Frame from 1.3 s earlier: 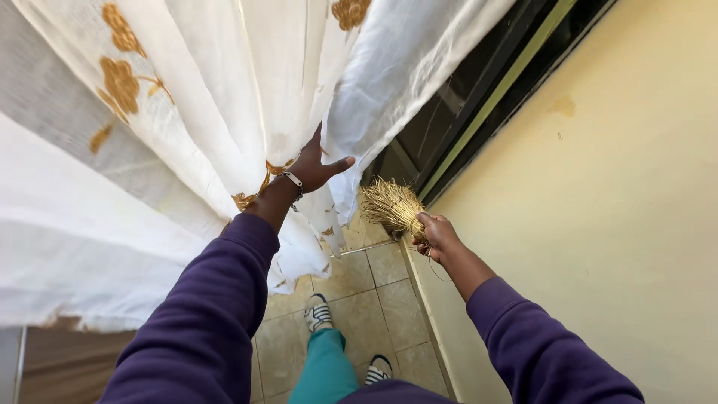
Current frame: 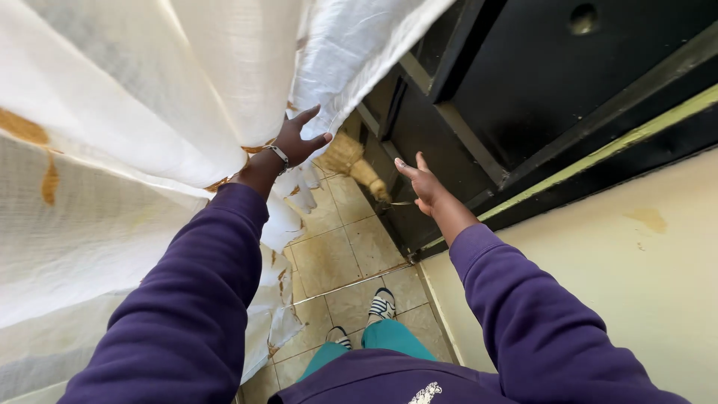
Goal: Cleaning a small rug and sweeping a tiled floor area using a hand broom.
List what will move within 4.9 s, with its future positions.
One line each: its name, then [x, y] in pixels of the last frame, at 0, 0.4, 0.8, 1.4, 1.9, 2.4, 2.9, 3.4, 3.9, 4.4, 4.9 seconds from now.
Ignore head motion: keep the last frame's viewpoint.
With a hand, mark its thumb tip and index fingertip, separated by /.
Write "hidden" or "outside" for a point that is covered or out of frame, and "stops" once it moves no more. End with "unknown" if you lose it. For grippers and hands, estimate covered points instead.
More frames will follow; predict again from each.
straw hand broom: [352, 163] [357, 199] hidden hidden hidden hidden hidden hidden hidden hidden hidden
white sheer curtain with gold flowers: [179, 151] [233, 130] [277, 135] [362, 180] [362, 180] [362, 180] hidden hidden hidden hidden hidden
left hand: [333, 139]/[321, 105] [372, 161]/[363, 117] [416, 215]/[407, 161] [510, 342]/[513, 271] outside outside outside outside outside outside unknown
right hand: [397, 163]/[427, 158] [424, 183]/[442, 172] [474, 243]/[502, 226] outside outside outside outside outside outside outside unknown

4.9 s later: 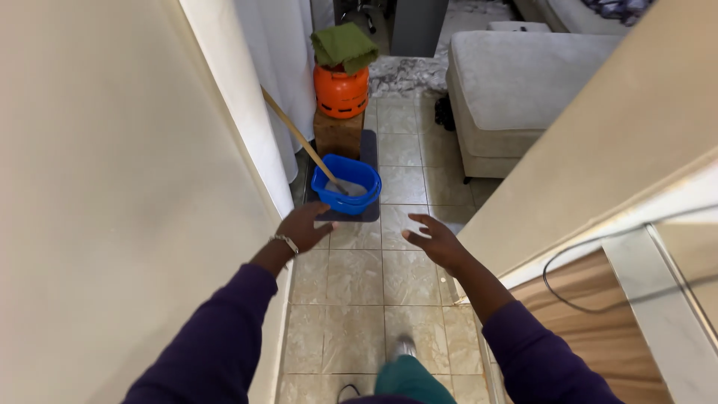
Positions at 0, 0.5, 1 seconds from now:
left hand: [336, 227]/[325, 208] [327, 138]/[308, 124] [272, 95]/[237, 108]
right hand: [404, 237]/[409, 219] [385, 145]/[385, 140] [350, 91]/[352, 90]

